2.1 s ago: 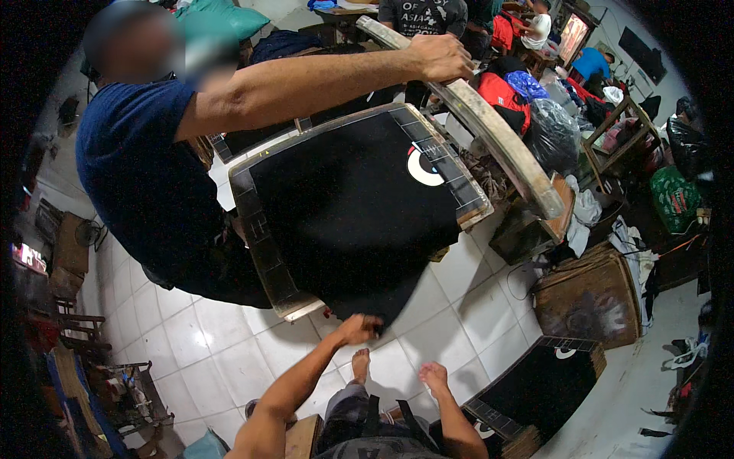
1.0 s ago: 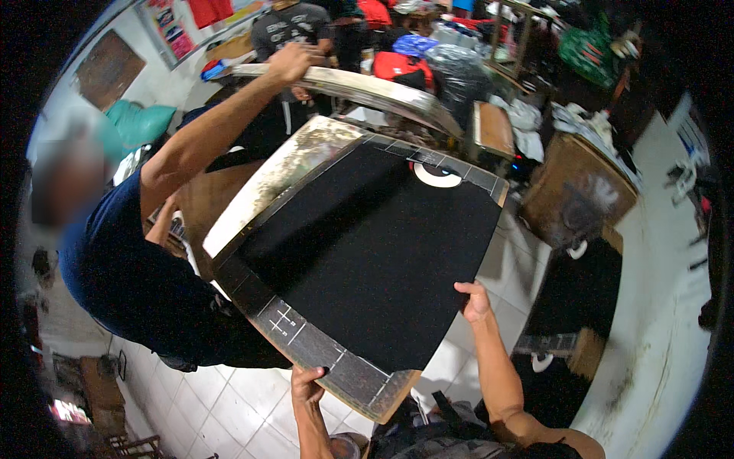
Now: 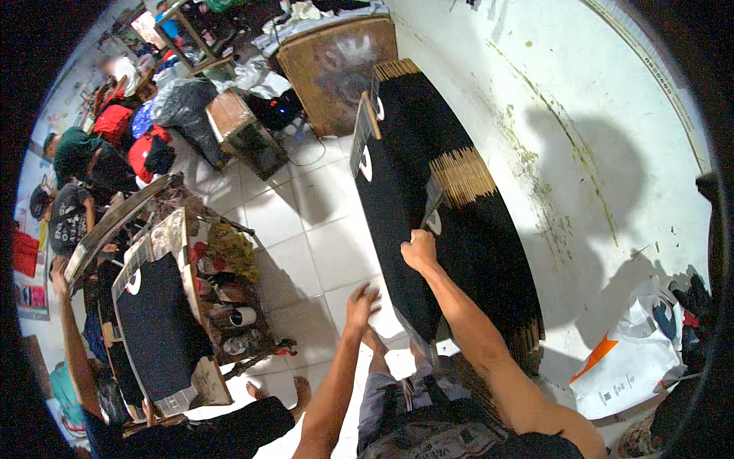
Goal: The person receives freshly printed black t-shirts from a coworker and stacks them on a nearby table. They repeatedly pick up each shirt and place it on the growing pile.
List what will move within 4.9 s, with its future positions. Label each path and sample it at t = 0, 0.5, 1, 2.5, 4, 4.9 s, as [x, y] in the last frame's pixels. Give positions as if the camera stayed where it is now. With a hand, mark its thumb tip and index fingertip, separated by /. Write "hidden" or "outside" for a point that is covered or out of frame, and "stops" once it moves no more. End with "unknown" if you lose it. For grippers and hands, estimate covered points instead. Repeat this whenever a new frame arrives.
black printed t-shirt on a board: [396, 235] [427, 282] [439, 264] [444, 266] [416, 224] [416, 224]
left hand: [374, 292]/[368, 284] [443, 282]/[430, 275] [418, 297]/[397, 283] [373, 354]/[362, 347] [325, 335]/[326, 324] [338, 344]/[335, 337]
right hand: [408, 243]/[414, 244] [445, 305]/[448, 303] [454, 291]/[457, 289] [464, 286]/[466, 283] [439, 357]/[443, 355] [421, 248]/[424, 250]

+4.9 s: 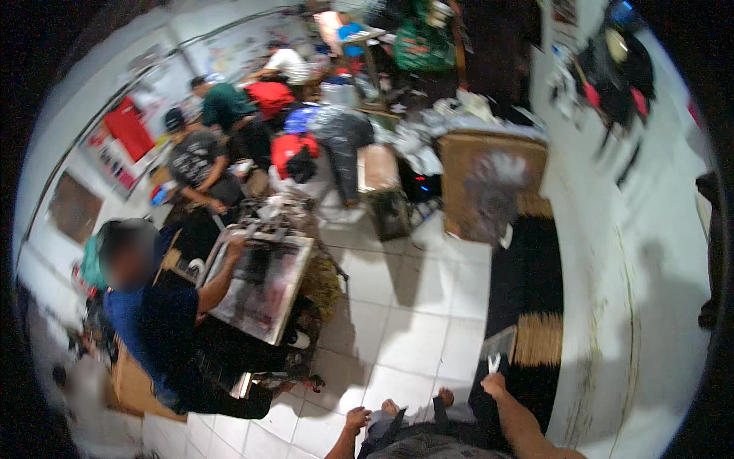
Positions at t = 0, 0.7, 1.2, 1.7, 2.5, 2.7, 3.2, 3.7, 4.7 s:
left hand: [369, 416]/[369, 409] [374, 430]/[374, 426] [368, 427]/[368, 422] [365, 422]/[366, 418] [370, 423]/[370, 420] [369, 422]/[369, 421] [368, 421]/[370, 423] [312, 420]/[316, 419] [327, 413]/[331, 413]
right hand: [483, 381]/[484, 384] [470, 386]/[473, 384] [461, 381]/[466, 379] [463, 380]/[465, 376] [458, 378]/[458, 375] [459, 378]/[462, 374] [460, 376]/[462, 375] [428, 376]/[428, 377] [420, 372]/[422, 375]

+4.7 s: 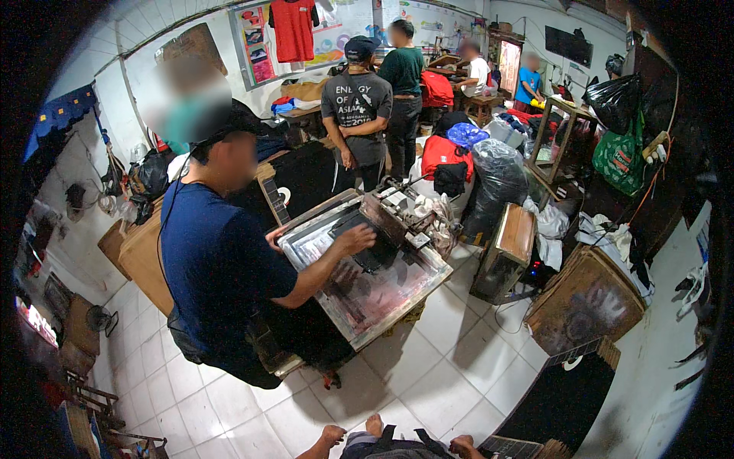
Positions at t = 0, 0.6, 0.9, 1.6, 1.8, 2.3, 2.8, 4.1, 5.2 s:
black printed t-shirt on a board: [304, 327] [304, 327] [309, 279] [392, 377] [454, 411] [473, 410] [484, 421] [516, 410] [509, 418]
left hand: [344, 430]/[348, 432] [263, 362]/[262, 363] [249, 351]/[255, 350] [319, 455]/[317, 434] outside [395, 423]/[401, 401] [501, 433]/[509, 408] [393, 401]/[394, 381] [386, 395]/[387, 378]
right hand: [454, 441]/[453, 445] [379, 379]/[379, 380] [342, 308]/[341, 309] [461, 417]/[455, 408] [508, 446]/[505, 434] [474, 436]/[477, 442] [467, 445]/[470, 448] [512, 429]/[516, 431] outside

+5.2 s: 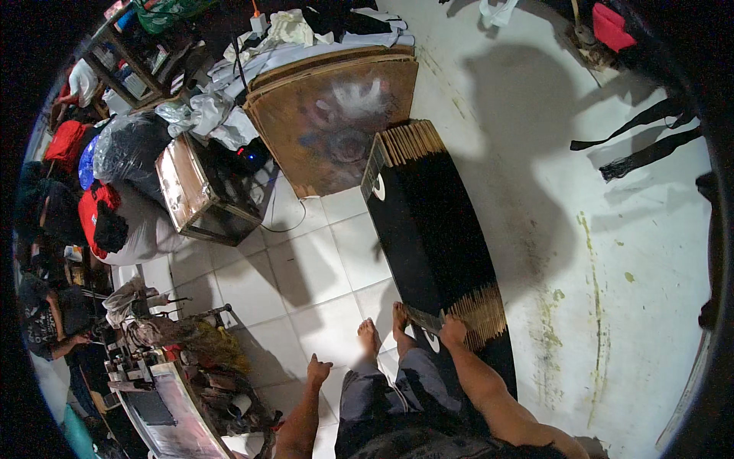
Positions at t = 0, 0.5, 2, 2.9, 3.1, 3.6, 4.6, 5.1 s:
right hand: [444, 328]/[450, 320] [443, 328]/[448, 323] [440, 363]/[442, 358] [392, 360]/[392, 354] [375, 368]/[375, 362] [371, 368]/[374, 363] [390, 322]/[392, 318] [376, 335]/[382, 334]

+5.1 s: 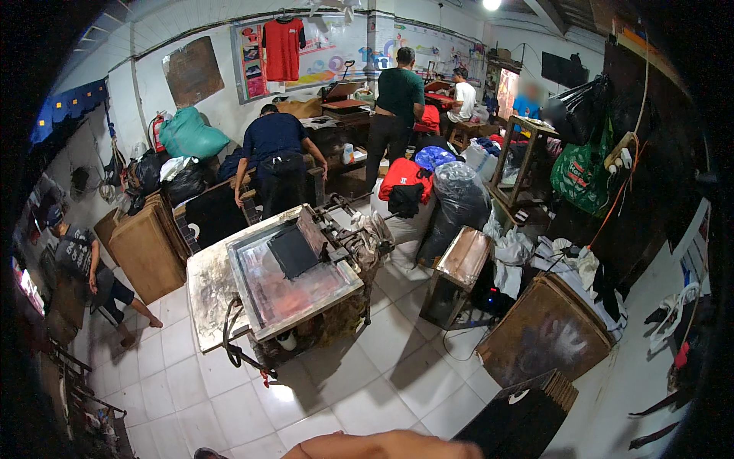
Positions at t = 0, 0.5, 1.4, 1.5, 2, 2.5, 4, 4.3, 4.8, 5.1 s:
left hand: outside [471, 457]/[471, 457] [387, 443]/[390, 438] [382, 445]/[386, 440] [310, 444]/[305, 440] outside outside stops
right hand: [416, 443]/[418, 448] [398, 401]/[400, 401] [368, 438]/[374, 436] [365, 441]/[370, 439] outside outside outside stops

